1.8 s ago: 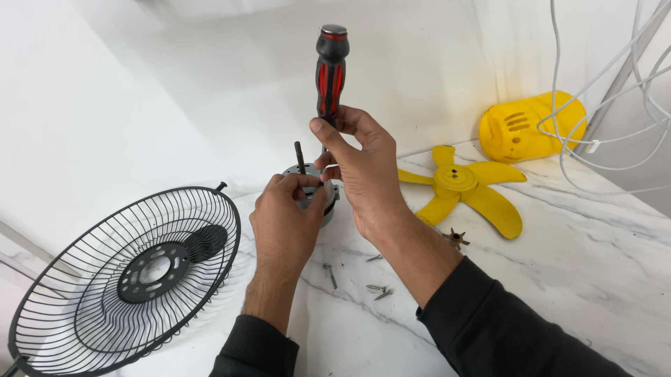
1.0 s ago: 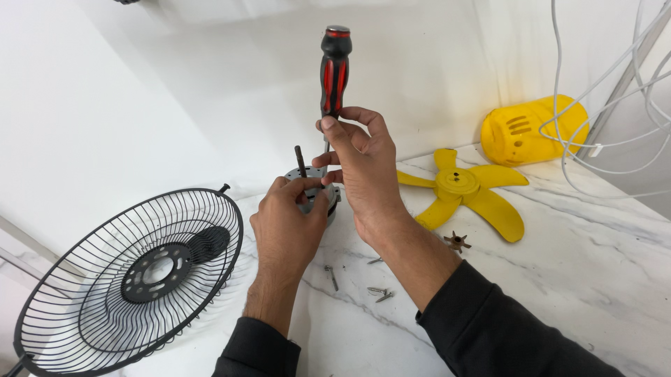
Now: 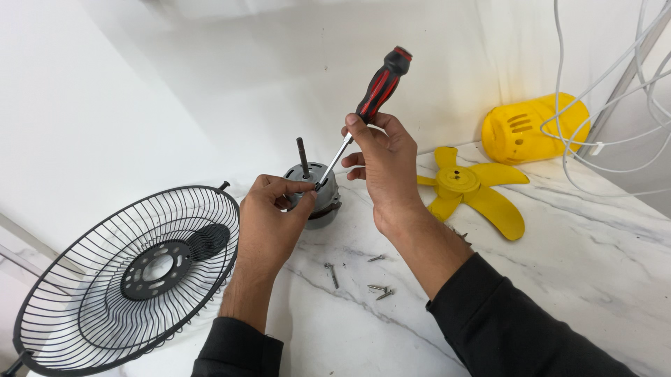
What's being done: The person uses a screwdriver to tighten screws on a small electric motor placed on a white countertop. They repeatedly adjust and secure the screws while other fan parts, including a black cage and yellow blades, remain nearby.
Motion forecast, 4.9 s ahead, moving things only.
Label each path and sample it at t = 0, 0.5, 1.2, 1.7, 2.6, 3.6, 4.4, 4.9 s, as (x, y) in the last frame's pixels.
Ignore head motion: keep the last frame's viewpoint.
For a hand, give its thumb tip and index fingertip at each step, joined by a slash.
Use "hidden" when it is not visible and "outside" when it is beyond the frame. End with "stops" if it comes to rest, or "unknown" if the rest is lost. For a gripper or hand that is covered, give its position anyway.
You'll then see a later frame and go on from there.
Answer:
red and black screwdriver: (366, 112) (376, 127) (364, 153) (349, 168) (347, 182) stops
left hand: (312, 198)/(311, 189) (312, 200)/(312, 190) (307, 187)/(302, 190) (311, 178)/(296, 188) (302, 188)/(292, 194) (295, 188)/(284, 194) (300, 188)/(287, 192) (301, 192)/(296, 194)
right hand: (350, 117)/(354, 126) (360, 127)/(365, 136) (358, 143)/(357, 162) (342, 166)/(347, 179) (310, 181)/(338, 186) (310, 180)/(339, 193) stops

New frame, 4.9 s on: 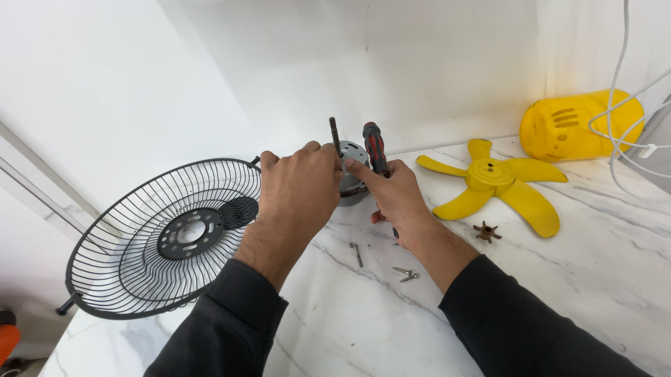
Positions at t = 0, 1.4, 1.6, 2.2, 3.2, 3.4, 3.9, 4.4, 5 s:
left hand: (333, 174)/(328, 176) (344, 166)/(336, 175) (346, 164)/(339, 170) (341, 170)/(342, 168) (348, 170)/(346, 163) (349, 170)/(343, 166) (349, 167)/(343, 168) (347, 169)/(345, 163) (346, 168)/(342, 168)

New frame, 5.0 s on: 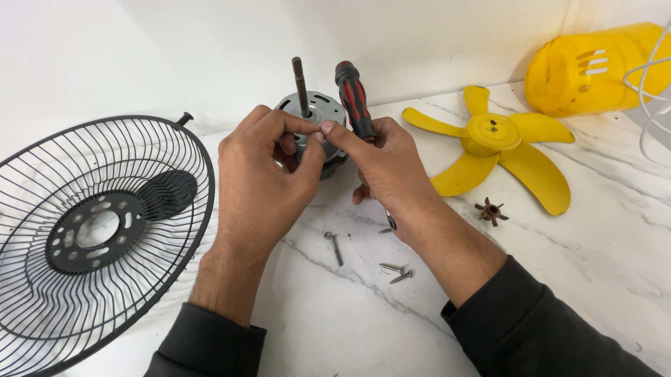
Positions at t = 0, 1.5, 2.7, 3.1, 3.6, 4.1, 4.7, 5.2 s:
left hand: (317, 141)/(311, 140) (314, 133)/(313, 129) (305, 137)/(305, 136) (303, 135)/(307, 132) (309, 134)/(309, 133) (308, 135)/(307, 134) (309, 131)/(311, 127) (313, 132)/(313, 125)
right hand: (325, 124)/(347, 144) (325, 121)/(349, 142) (320, 127)/(345, 140) (319, 127)/(344, 138) (323, 125)/(345, 137) (323, 125)/(347, 134) stops

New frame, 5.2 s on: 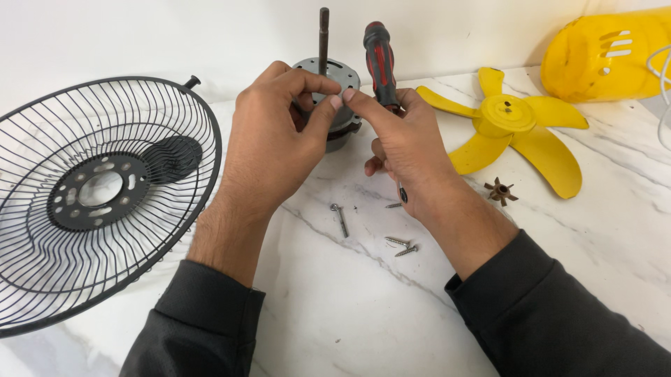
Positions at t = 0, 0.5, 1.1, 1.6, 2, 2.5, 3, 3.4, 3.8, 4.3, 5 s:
red and black screwdriver: (388, 101) (391, 101) (393, 99) (394, 100) (394, 101) (387, 103) (389, 103) (390, 105) (387, 105) (396, 60) outside
left hand: (335, 105)/(334, 97) (335, 102)/(332, 94) (329, 103)/(331, 94) (331, 103)/(334, 97) (332, 102)/(335, 100) (335, 100)/(338, 89) (333, 101)/(333, 98) (334, 99)/(332, 100) (329, 97)/(316, 89) (311, 85)/(315, 84) (320, 102)/(320, 104)
right hand: (349, 93)/(369, 107) (351, 95)/(373, 107) (347, 92)/(372, 107) (349, 95)/(371, 110) (349, 96)/(373, 110) (348, 91)/(369, 113) (350, 88)/(370, 110) (350, 87)/(369, 110) (349, 91)/(367, 113) (379, 57)/(373, 56) outside

